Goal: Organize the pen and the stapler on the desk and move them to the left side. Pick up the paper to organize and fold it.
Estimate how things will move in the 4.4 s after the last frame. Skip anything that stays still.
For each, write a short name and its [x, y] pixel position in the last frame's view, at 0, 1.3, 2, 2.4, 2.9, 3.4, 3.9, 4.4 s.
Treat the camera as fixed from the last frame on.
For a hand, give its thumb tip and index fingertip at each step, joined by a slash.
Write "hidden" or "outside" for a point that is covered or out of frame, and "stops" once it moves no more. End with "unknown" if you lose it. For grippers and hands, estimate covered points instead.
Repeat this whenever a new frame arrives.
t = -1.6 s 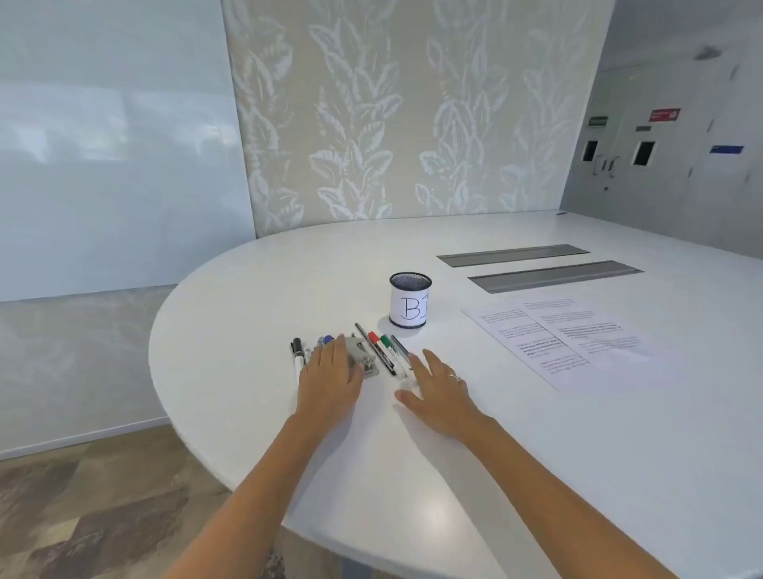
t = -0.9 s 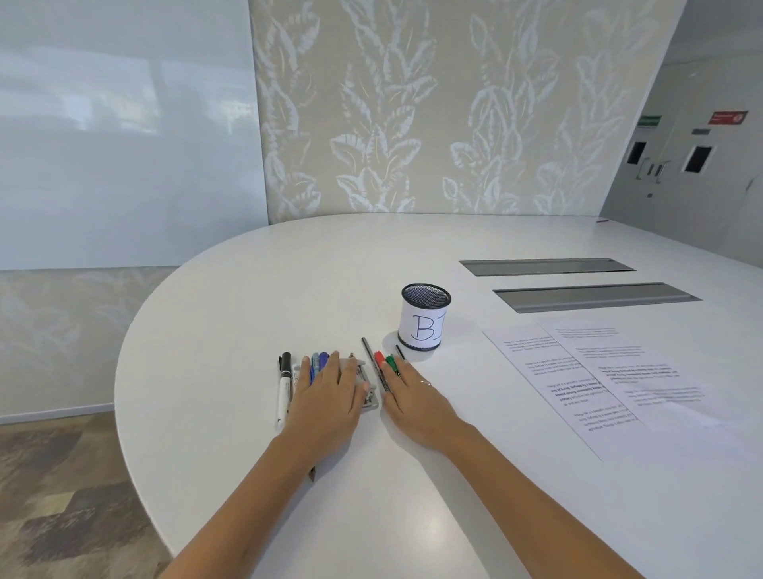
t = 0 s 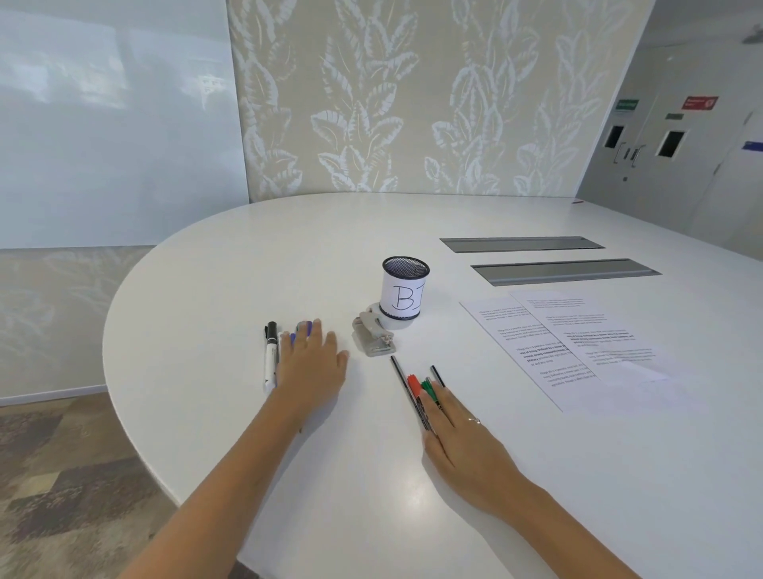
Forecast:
grey metal hole punch: [374, 333] [374, 333] [378, 335] [376, 327] [440, 329] [444, 333] stops
bunch of red and green markers and pencils: [420, 392] [317, 342] [319, 360] stops
left hand: [340, 350]/[328, 328] [304, 358]/[302, 335] [376, 351]/[369, 315] [419, 354]/[400, 332] [471, 358]/[463, 337] [490, 345]/[485, 327] [532, 338]/[488, 323] [528, 342]/[482, 319]
right hand: [427, 424]/[420, 377] [322, 346]/[313, 332] [392, 379]/[394, 375] [428, 392]/[428, 365] [496, 405]/[484, 374] [614, 342]/[612, 327] [607, 339]/[638, 340] [627, 337]/[652, 333]

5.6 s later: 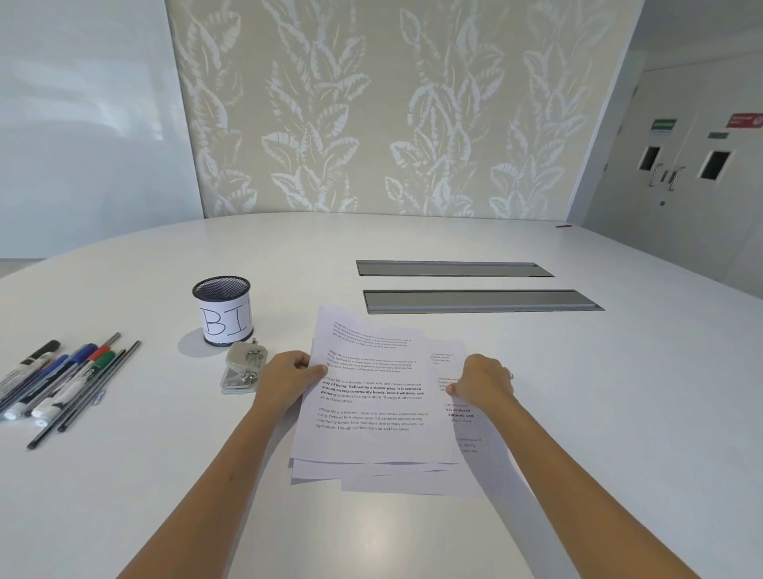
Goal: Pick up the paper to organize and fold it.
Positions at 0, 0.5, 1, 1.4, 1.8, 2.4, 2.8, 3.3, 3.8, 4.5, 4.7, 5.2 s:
stack of printed paper sheets: [381, 400] [388, 401] [378, 397] [371, 402] [368, 401] [379, 353] [402, 294] [408, 303] [417, 278] [388, 267] [405, 287] [404, 325]
left hand: [323, 369]/[314, 381] [324, 373]/[317, 381] [320, 380]/[320, 386] [311, 366]/[310, 388] [318, 373]/[313, 384] [332, 321]/[342, 314] [352, 278]/[367, 273] [360, 299]/[374, 298] [362, 223]/[320, 137] [322, 255]/[326, 249] [342, 264]/[347, 263] [348, 317]/[351, 317]
right hand: [451, 388]/[473, 378] [460, 386]/[487, 385] [569, 279]/[566, 289] [465, 312]/[471, 326] [422, 374]/[428, 375] [421, 338]/[411, 328] [443, 297]/[437, 289] [434, 323]/[431, 317] [458, 289]/[458, 288] [502, 268]/[488, 259] [475, 282]/[473, 269] [450, 333]/[454, 327]

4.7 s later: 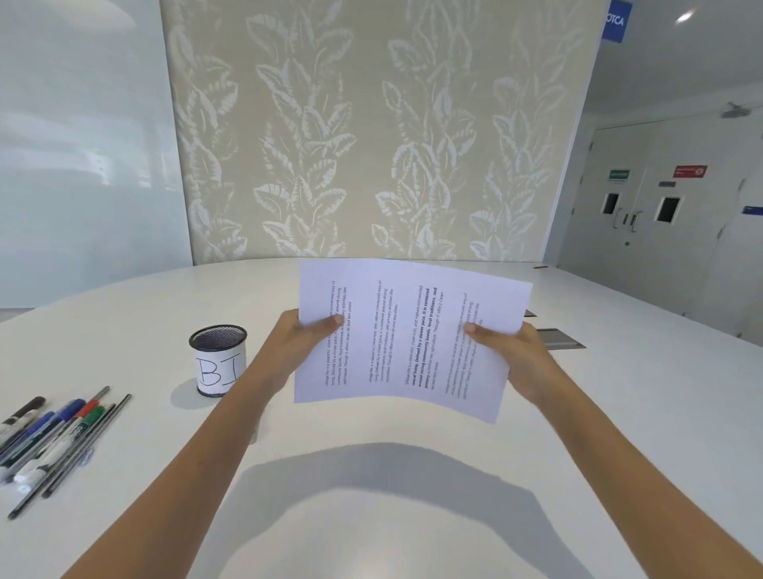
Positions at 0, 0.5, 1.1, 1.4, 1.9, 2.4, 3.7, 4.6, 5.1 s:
stack of printed paper sheets: [403, 334] [402, 371] [402, 361] [421, 323] [402, 319] [423, 318] [409, 330] [415, 346] [414, 351]
left hand: [342, 314]/[347, 313] [347, 365]/[351, 365] [340, 364]/[332, 347] [348, 309]/[328, 260] [362, 317]/[368, 322] [376, 322]/[385, 322] [358, 289]/[295, 229] [349, 336]/[358, 333] [358, 361]/[366, 357]
right hand: [468, 328]/[465, 316] [446, 377]/[449, 372] [448, 381]/[453, 370] [474, 326]/[484, 327] [489, 279]/[493, 280] [445, 322]/[446, 310] [461, 359]/[465, 360] [480, 342]/[478, 332] [468, 366]/[468, 359]

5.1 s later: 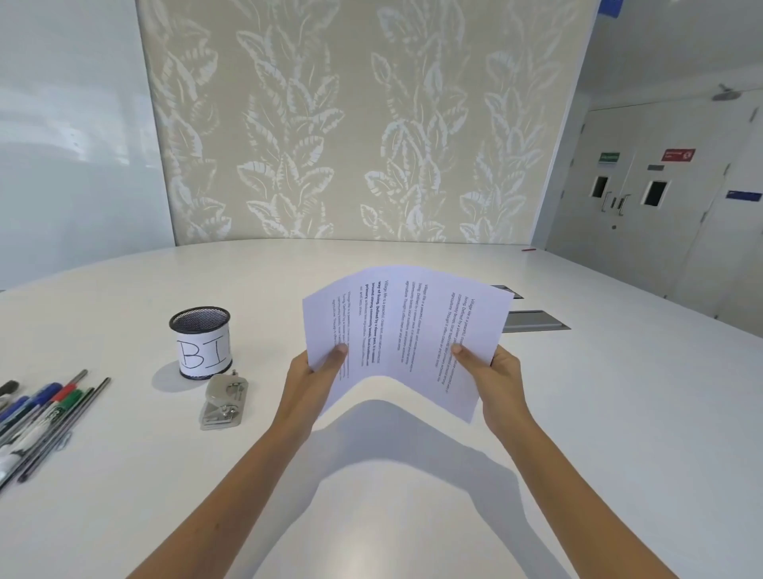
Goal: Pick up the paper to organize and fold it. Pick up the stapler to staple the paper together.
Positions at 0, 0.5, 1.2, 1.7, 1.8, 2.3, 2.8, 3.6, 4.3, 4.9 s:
grey metal hole punch: [224, 400] [224, 400] [224, 400] [224, 400] [224, 400] [199, 405] [209, 389] [233, 382] [240, 361] [243, 338]
stack of printed paper sheets: [399, 332] [403, 350] [403, 323] [433, 328] [407, 343] [362, 399] [350, 404] [359, 381] [365, 363] [354, 346]
left hand: [343, 343]/[351, 338] [337, 354]/[343, 350] [373, 360]/[374, 344] [237, 355]/[237, 345] [193, 363]/[195, 352] [220, 399]/[210, 396] [236, 388]/[229, 380] [263, 366]/[274, 369] [264, 341]/[276, 346] [270, 320]/[285, 323]
right hand: [453, 347]/[454, 340] [462, 366]/[469, 360] [443, 351]/[449, 348] [455, 355]/[452, 357] [446, 368]/[442, 369] [409, 406]/[404, 401] [393, 416]/[391, 408] [403, 383]/[402, 373] [409, 360]/[406, 350] [400, 339]/[398, 334]

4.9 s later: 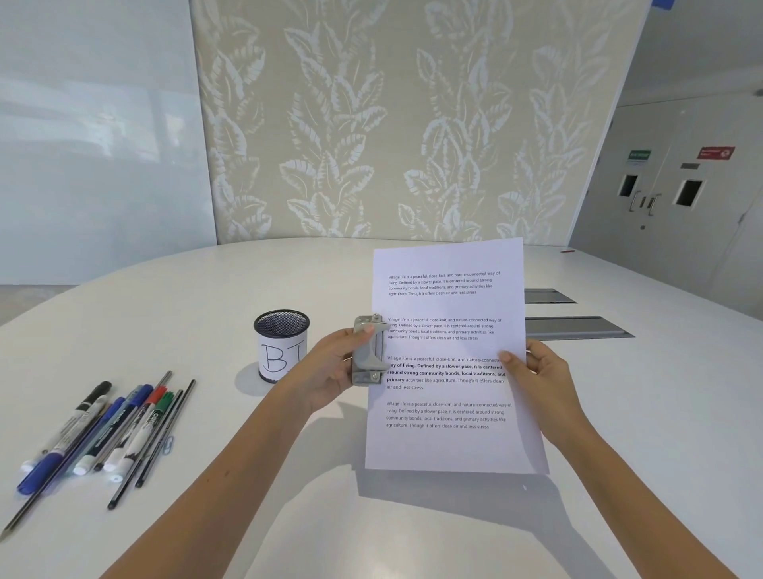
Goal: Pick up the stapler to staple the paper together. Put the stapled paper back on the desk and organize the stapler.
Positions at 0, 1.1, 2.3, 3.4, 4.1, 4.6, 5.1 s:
grey metal hole punch: [368, 350] [366, 353] [371, 359] [300, 405] [301, 413] stops
stack of printed paper sheets: [451, 356] [447, 360] [448, 364] [478, 368] [475, 403] [485, 388] [515, 286]
left hand: [374, 329]/[382, 331] [371, 334]/[378, 339] [377, 339]/[392, 340] [314, 381]/[315, 390] [312, 393]/[290, 402] [358, 342]/[349, 329] [450, 298]/[461, 288]
right hand: [502, 351]/[499, 345] [497, 355]/[494, 345] [498, 360]/[496, 351] [523, 380]/[520, 373] [521, 411]/[515, 405] [539, 390]/[534, 380] [566, 305]/[564, 295]

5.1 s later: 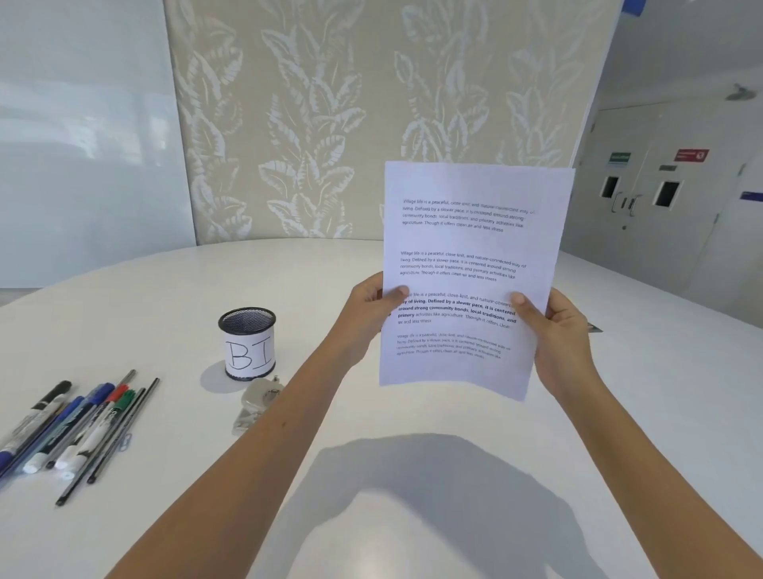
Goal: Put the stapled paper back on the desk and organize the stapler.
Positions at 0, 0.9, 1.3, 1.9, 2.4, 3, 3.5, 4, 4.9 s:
stack of printed paper sheets: [467, 278] [472, 333] [475, 310] [474, 299] [468, 353] [469, 362] [492, 320] [485, 306] [458, 394]
left hand: [406, 291]/[417, 281] [435, 353]/[438, 347] [431, 270]/[391, 204] [404, 288]/[404, 283] [417, 326]/[416, 321] [424, 367]/[424, 355] [429, 305]/[429, 311] [406, 291]/[348, 265] [419, 399]/[409, 391]
right hand: [515, 296]/[512, 286] [483, 367]/[480, 360] [510, 332]/[512, 329] [586, 267]/[573, 253] [528, 330]/[529, 324] [513, 378]/[514, 368] [554, 308]/[578, 278] [551, 295]/[551, 299] [501, 391]/[504, 385]

